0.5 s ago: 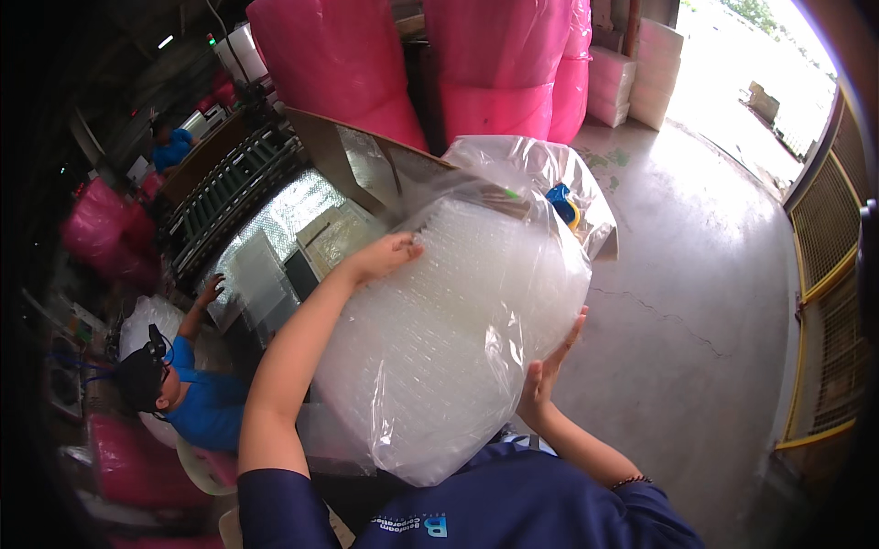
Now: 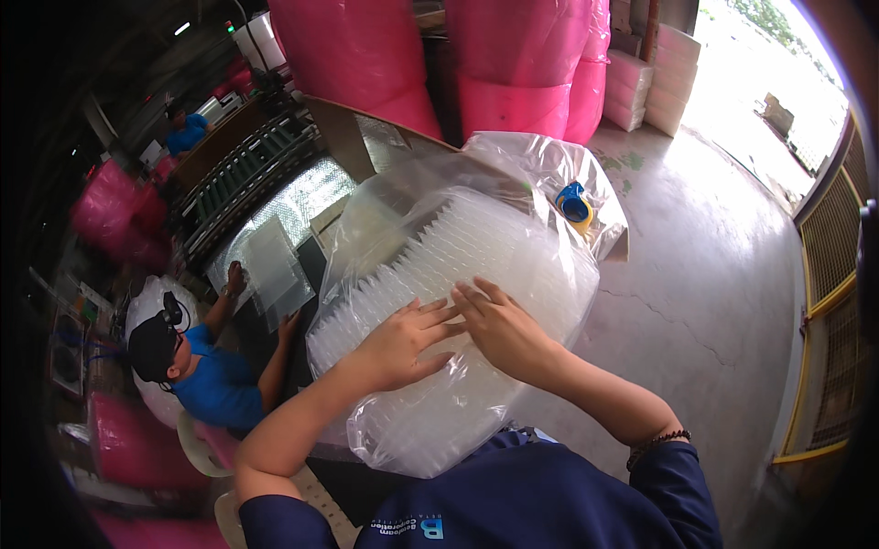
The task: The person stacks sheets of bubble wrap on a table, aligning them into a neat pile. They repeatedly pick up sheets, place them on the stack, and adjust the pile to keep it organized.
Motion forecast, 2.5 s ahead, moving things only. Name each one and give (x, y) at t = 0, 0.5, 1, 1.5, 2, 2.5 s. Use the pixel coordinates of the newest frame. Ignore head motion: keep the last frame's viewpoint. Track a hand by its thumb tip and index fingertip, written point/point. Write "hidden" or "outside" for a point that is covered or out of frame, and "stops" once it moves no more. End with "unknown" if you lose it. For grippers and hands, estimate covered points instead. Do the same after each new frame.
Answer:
clear plastic bag of bubble wrap sheets: (453, 313) (451, 317) (458, 324) (460, 325) (540, 379) (495, 346)
left hand: (445, 356)/(459, 328) (456, 336)/(454, 319) (447, 282)/(455, 256) (408, 249)/(400, 251) (594, 245)/(587, 255) (603, 388)/(593, 391)
right hand: (470, 325)/(460, 294) (478, 316)/(474, 286) (477, 312)/(473, 268) (490, 305)/(499, 257) (619, 328)/(645, 290) (584, 387)/(588, 369)

